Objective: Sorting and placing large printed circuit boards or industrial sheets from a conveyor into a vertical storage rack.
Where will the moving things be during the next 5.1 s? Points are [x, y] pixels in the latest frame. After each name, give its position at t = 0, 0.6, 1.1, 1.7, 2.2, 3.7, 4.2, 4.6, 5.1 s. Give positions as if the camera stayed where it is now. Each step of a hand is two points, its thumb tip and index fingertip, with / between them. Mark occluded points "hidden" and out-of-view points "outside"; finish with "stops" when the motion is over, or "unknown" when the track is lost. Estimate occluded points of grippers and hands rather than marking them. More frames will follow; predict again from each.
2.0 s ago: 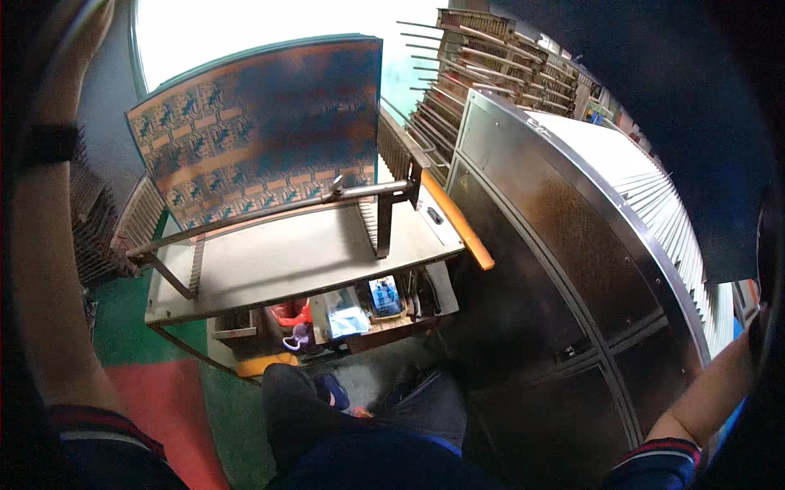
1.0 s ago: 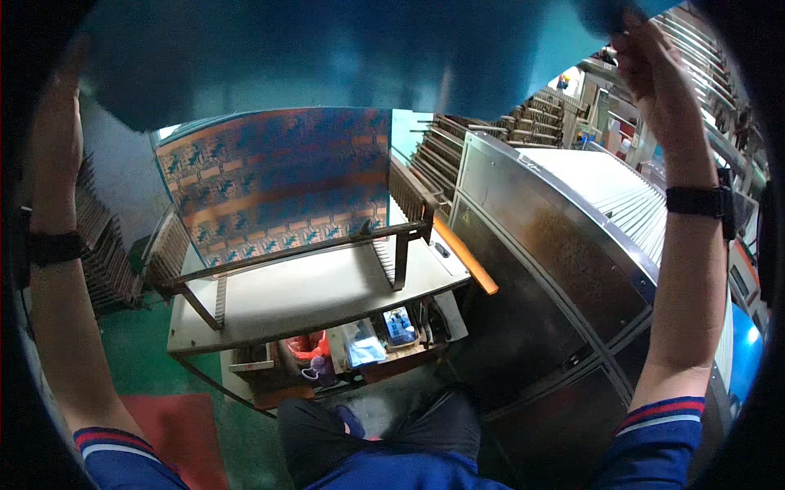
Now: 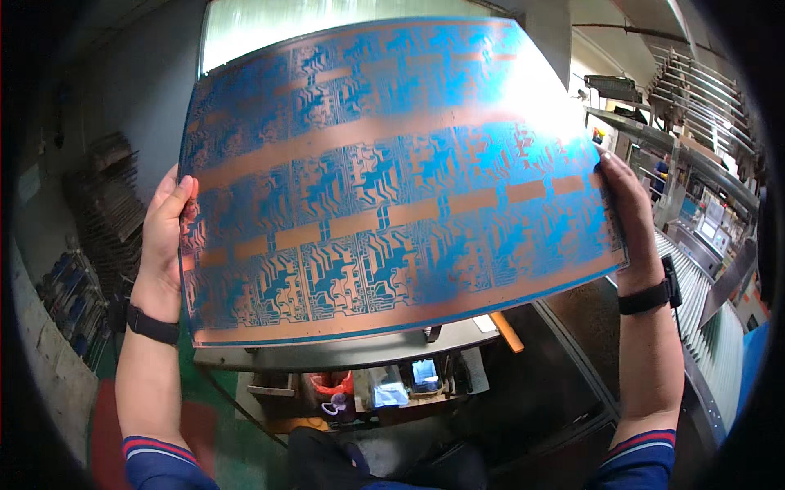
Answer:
bunch of blue and copper circuit boards: [392, 178] [363, 138] [346, 132] [345, 126] [339, 116] [327, 157] [321, 157] [315, 152] [329, 154]
left hand: [194, 178]/[208, 157] [158, 172]/[161, 177] [173, 161]/[181, 161] [176, 153]/[186, 155] [194, 138]/[214, 136] [213, 173]/[219, 177] [213, 170]/[215, 174] [207, 169]/[211, 174] [200, 169]/[189, 172]
right hand: [608, 158]/[584, 144] [591, 213]/[579, 188] [557, 195]/[552, 187] [547, 199]/[541, 195] [508, 184]/[508, 178] [454, 209]/[457, 207] [449, 215]/[453, 211] stops

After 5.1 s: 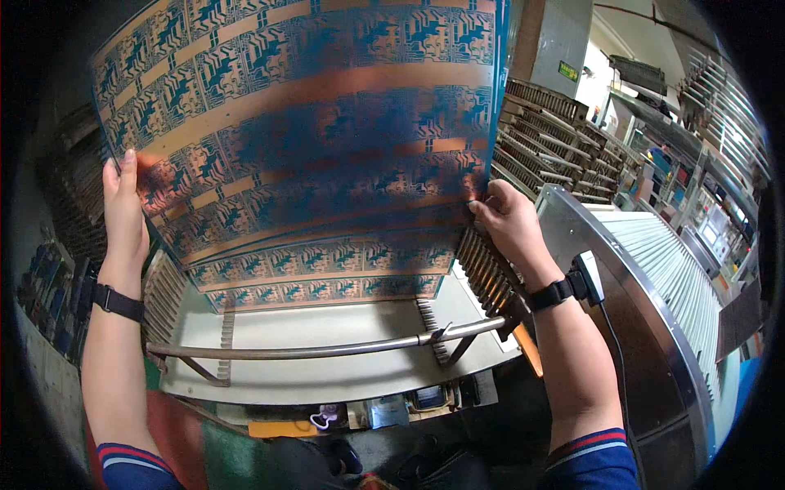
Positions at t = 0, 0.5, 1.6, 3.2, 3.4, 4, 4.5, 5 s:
bunch of blue and copper circuit boards: [313, 110] [312, 114] [313, 125] [316, 154] [338, 160] [340, 145] [327, 142] [335, 151]
left hand: [128, 147]/[125, 150] [143, 151]/[149, 163] [127, 153]/[121, 144] unknown
right hand: [474, 206]/[483, 200] [476, 218]/[481, 211] [475, 201]/[482, 202] [472, 193]/[477, 188] [469, 202]/[471, 196] [477, 191]/[481, 188] stops

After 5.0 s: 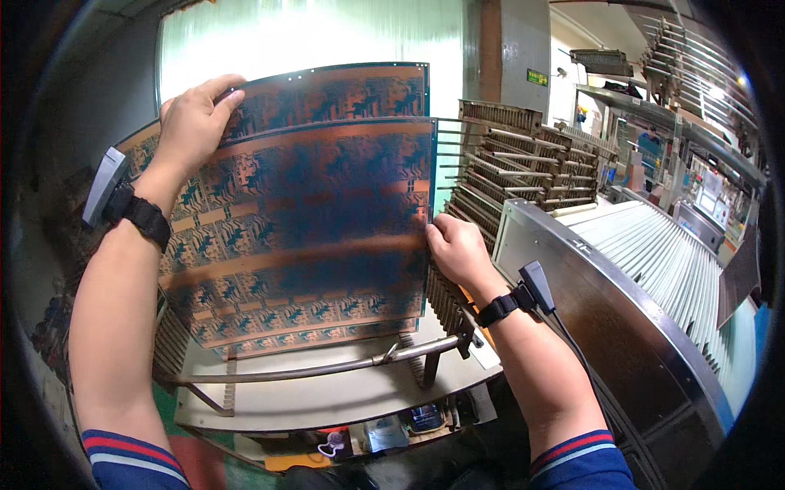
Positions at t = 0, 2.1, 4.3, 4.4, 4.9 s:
bunch of blue and copper circuit boards: [297, 214] [310, 331] stops
bunch of blue and copper circuit boards: hidden hidden [347, 125] [283, 121] [208, 135]
left hand: [234, 93]/[234, 83] [255, 232]/[259, 190] [42, 168]/[45, 121] unknown

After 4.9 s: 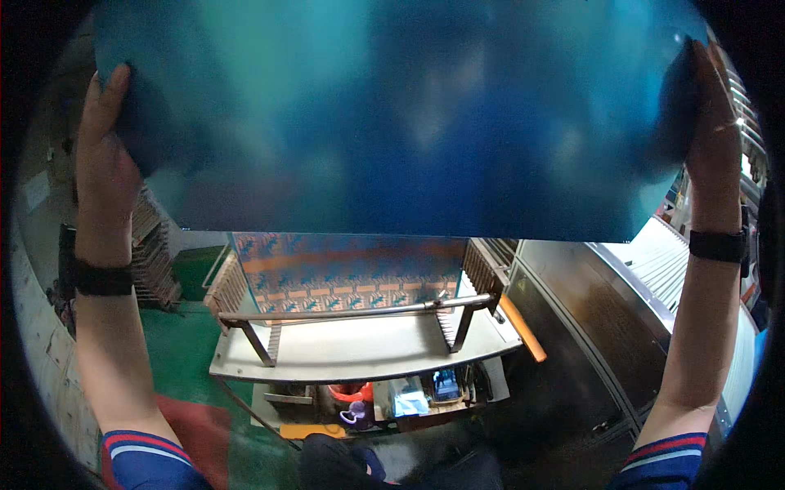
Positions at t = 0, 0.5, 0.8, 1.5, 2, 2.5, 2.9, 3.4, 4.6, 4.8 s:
bunch of blue and copper circuit boards: [405, 104] outside [332, 146] [339, 130] [335, 150] [349, 158] [346, 160] [339, 156] [356, 165] [353, 172]
left hand: [124, 73]/[141, 57] [137, 103]/[153, 105] [150, 137]/[165, 114] [199, 155]/[207, 150] [212, 176]/[213, 181] [210, 178]/[212, 179] [222, 180]/[195, 175] [229, 178]/[196, 170] [261, 66]/[259, 41] [269, 102]/[262, 78]
right hand: [697, 60]/[693, 32] [661, 72]/[627, 68] [601, 118]/[578, 94] [546, 148]/[540, 144] [492, 162]/[493, 170] [470, 169]/[477, 180] [469, 179]/[477, 191] [480, 170]/[491, 177] [448, 65]/[467, 31] [443, 73]/[457, 40]

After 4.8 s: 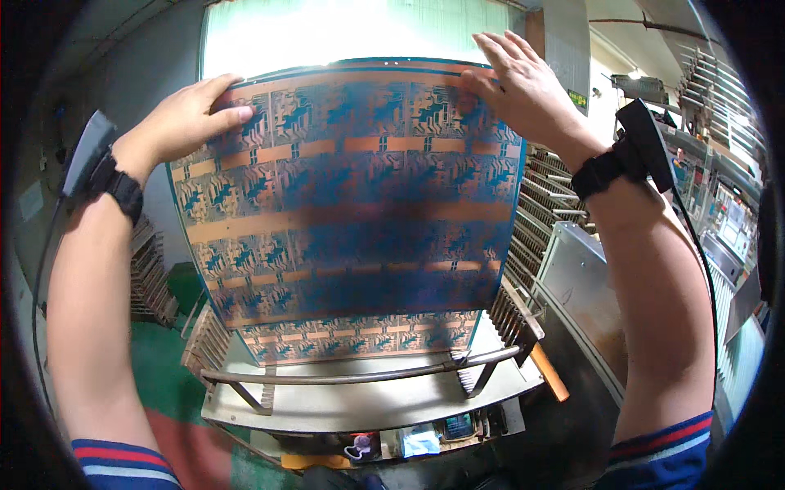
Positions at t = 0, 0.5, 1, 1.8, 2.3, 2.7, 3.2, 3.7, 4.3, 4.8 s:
bunch of blue and copper circuit boards: [352, 202] [351, 209] [344, 205] [350, 227] [356, 239] [359, 241] [370, 259] [362, 274] stops
left hand: [244, 111]/[238, 81] [244, 122]/[239, 93] [246, 112]/[231, 87] [245, 139]/[238, 103] [394, 139]/[373, 102] [388, 159]/[371, 113] [395, 188]/[388, 135] [394, 242]/[385, 180] [384, 258]/[379, 197] [357, 249]/[365, 195]
right hand: [468, 71]/[484, 30] [490, 105]/[502, 99] [480, 91]/[485, 80] [454, 366]/[472, 355] [444, 353]/[465, 357] [449, 350]/[462, 353] [449, 354]/[456, 350] [459, 362]/[452, 340] [472, 361]/[468, 342] [552, 346]/[556, 306]

